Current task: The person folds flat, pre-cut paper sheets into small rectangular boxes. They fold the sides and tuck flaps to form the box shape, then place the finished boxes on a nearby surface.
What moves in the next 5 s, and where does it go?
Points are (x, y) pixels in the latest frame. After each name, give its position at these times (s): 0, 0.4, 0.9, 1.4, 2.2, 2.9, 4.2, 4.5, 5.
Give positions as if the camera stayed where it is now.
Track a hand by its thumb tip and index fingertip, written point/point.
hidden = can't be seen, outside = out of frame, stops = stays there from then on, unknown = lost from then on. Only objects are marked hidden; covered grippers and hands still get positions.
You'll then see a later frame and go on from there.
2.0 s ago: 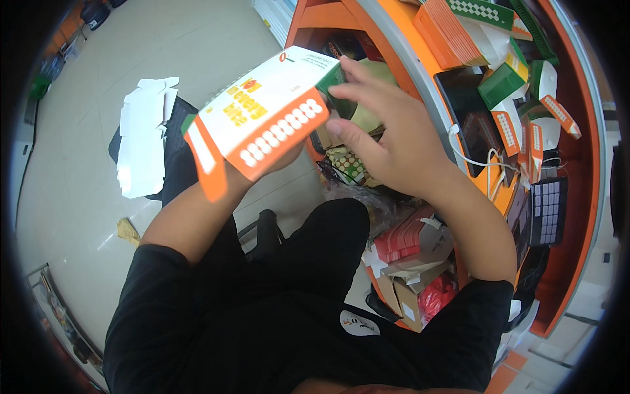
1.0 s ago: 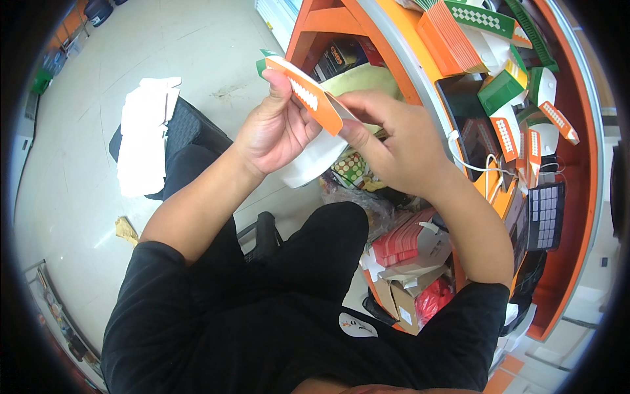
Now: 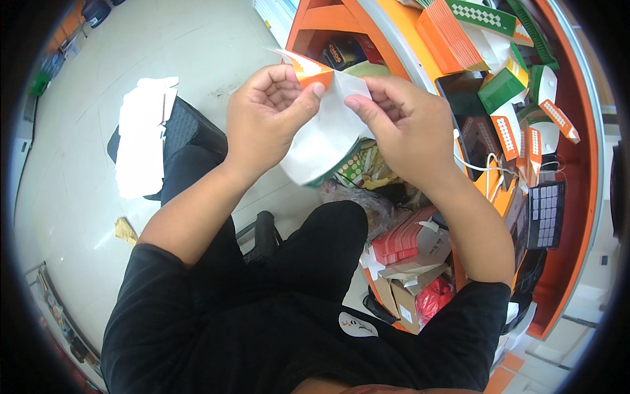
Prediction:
white, orange and green paper food box: (320, 120) (313, 97) (309, 88) (306, 108) (313, 115) (311, 79) (262, 115) (259, 114) (255, 105)
left hand: (320, 92)/(308, 78) (317, 93)/(315, 83) (323, 107)/(323, 89) (330, 113)/(328, 99) (329, 111)/(334, 96) (326, 149)/(339, 144) (324, 109)/(333, 105) stops
right hand: (351, 103)/(355, 89) (351, 104)/(348, 95) (347, 107)/(345, 98) (346, 113)/(343, 103) (347, 122)/(343, 107) (376, 72)/(378, 66) (357, 107)/(352, 103) (358, 105)/(353, 102) (357, 110)/(353, 105)

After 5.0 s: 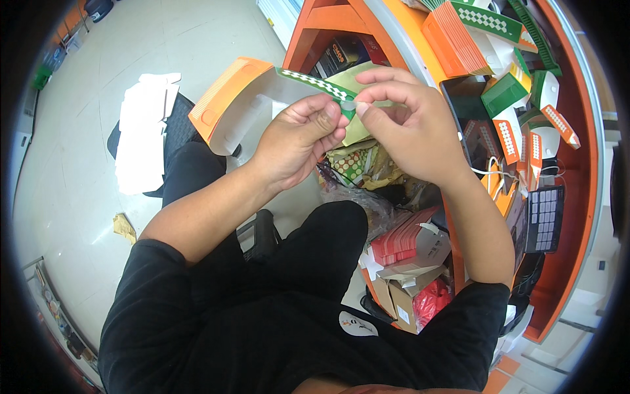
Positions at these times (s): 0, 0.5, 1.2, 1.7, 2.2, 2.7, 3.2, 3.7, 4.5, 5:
white, orange and green paper food box: (261, 102) (290, 61) (357, 128) (314, 121) (312, 68) (557, 100) stops
white, orange and green paper food box: (144, 134) (144, 134) (144, 134) (144, 134) (144, 134) (144, 134) (147, 122) (146, 125) (132, 114) (105, 93)
left hand: (328, 108)/(339, 104) (317, 86)/(326, 73) (302, 63)/(303, 121) (276, 52)/(283, 57) (227, 36)/(264, 35) (250, 36)/(252, 36) (167, 159)/(145, 146) (150, 153)/(147, 153) (127, 143)/(117, 144) (118, 135)/(115, 137)
right hand: (362, 110)/(358, 105) (357, 120)/(348, 84) (379, 86)/(378, 72) (340, 118)/(356, 68) (352, 161)/(372, 136) unknown

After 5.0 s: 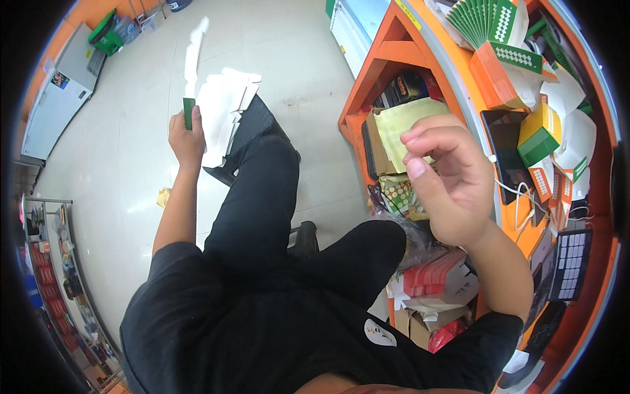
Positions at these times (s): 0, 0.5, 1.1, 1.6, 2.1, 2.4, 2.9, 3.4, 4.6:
white, orange and green paper food box: (193, 71) (413, 50) (406, 76) (338, 96) (340, 111) (342, 99) (351, 86) (358, 79) (374, 100)
left hand: (199, 109)/(194, 110) (387, 104)/(404, 98) (384, 147)/(412, 127) (389, 147)/(388, 131) (367, 128)/(372, 131) (370, 133)/(372, 127) (367, 130)/(368, 118) (389, 135)/(390, 124) (320, 76)/(347, 77)
right hand: (412, 166)/(410, 145) (396, 125)/(397, 104) (411, 120)/(405, 112) (396, 137)/(390, 126) (388, 142)/(394, 140) (385, 138)/(396, 128) (393, 128)/(399, 115) (405, 127)/(412, 105) (407, 124)/(410, 101)

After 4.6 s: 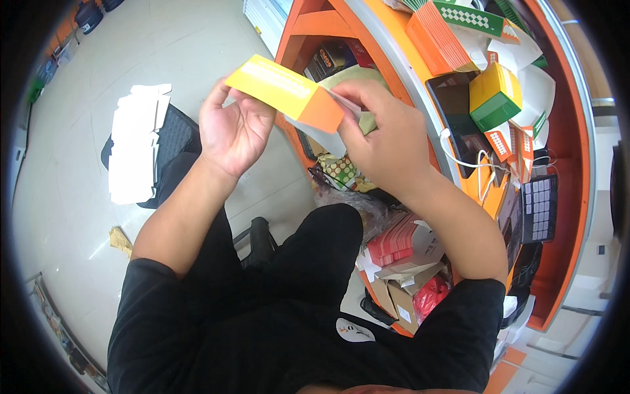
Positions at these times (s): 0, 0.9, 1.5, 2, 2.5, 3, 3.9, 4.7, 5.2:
white, orange and green paper food box: (290, 98) (293, 93) (294, 87) (292, 89) (287, 93) (285, 89) (249, 98) (286, 87) (283, 113)
left hand: (225, 76)/(257, 70) (294, 113)/(292, 96) (302, 116)/(303, 102) (306, 123)/(305, 112) (307, 128)/(301, 115) (302, 130)/(297, 102) (320, 158)/(315, 89) (317, 132)/(309, 98) (306, 120)/(297, 91)
right hand: (338, 113)/(337, 85) (323, 121)/(326, 104) (319, 122)/(322, 110) (323, 120)/(324, 112) (322, 118)/(325, 111) (330, 133)/(309, 110) (312, 133)/(309, 103) (355, 93)/(350, 67) (329, 116)/(327, 58)

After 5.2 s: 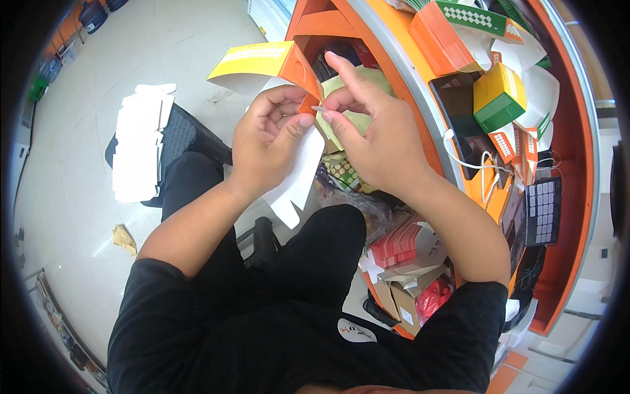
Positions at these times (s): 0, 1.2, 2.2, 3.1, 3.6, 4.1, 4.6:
white, orange and green paper food box: (285, 113) (259, 135) (237, 135) (246, 128) (238, 126) (257, 138) (295, 87)
left hand: (309, 120)/(299, 90) (240, 81)/(284, 71) (294, 116)/(296, 91) (242, 109)/(289, 108) (231, 100)/(278, 87) (299, 139)/(299, 97) (247, 89)/(292, 72)
right hand: (332, 116)/(329, 57) (328, 141)/(323, 59) (333, 108)/(336, 97) (326, 118)/(327, 105) (309, 149)/(304, 107) (309, 177)/(265, 148) (345, 124)/(325, 85)

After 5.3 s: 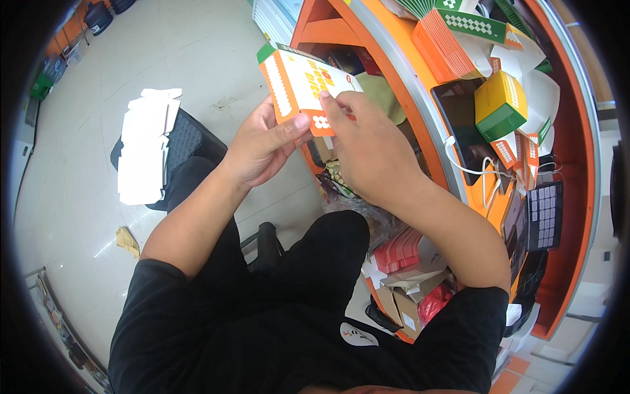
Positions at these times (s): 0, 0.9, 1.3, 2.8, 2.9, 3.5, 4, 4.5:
white, orange and green paper food box: (310, 89) (290, 107) (293, 110) (295, 72) (303, 76) (275, 87) (240, 107) (238, 131)
left hand: (299, 107)/(307, 84) (305, 115)/(305, 100) (313, 122)/(311, 108) (322, 147)/(326, 141) (325, 154)/(329, 145) (328, 154)/(334, 141) (321, 126)/(313, 120) (310, 113)/(315, 108)
right hand: (336, 137)/(328, 95) (339, 116)/(338, 109) (335, 116)/(336, 114) (343, 104)/(351, 78) (339, 108)/(357, 76) (339, 115)/(339, 110) (338, 115)/(339, 111) (336, 126)/(337, 124)

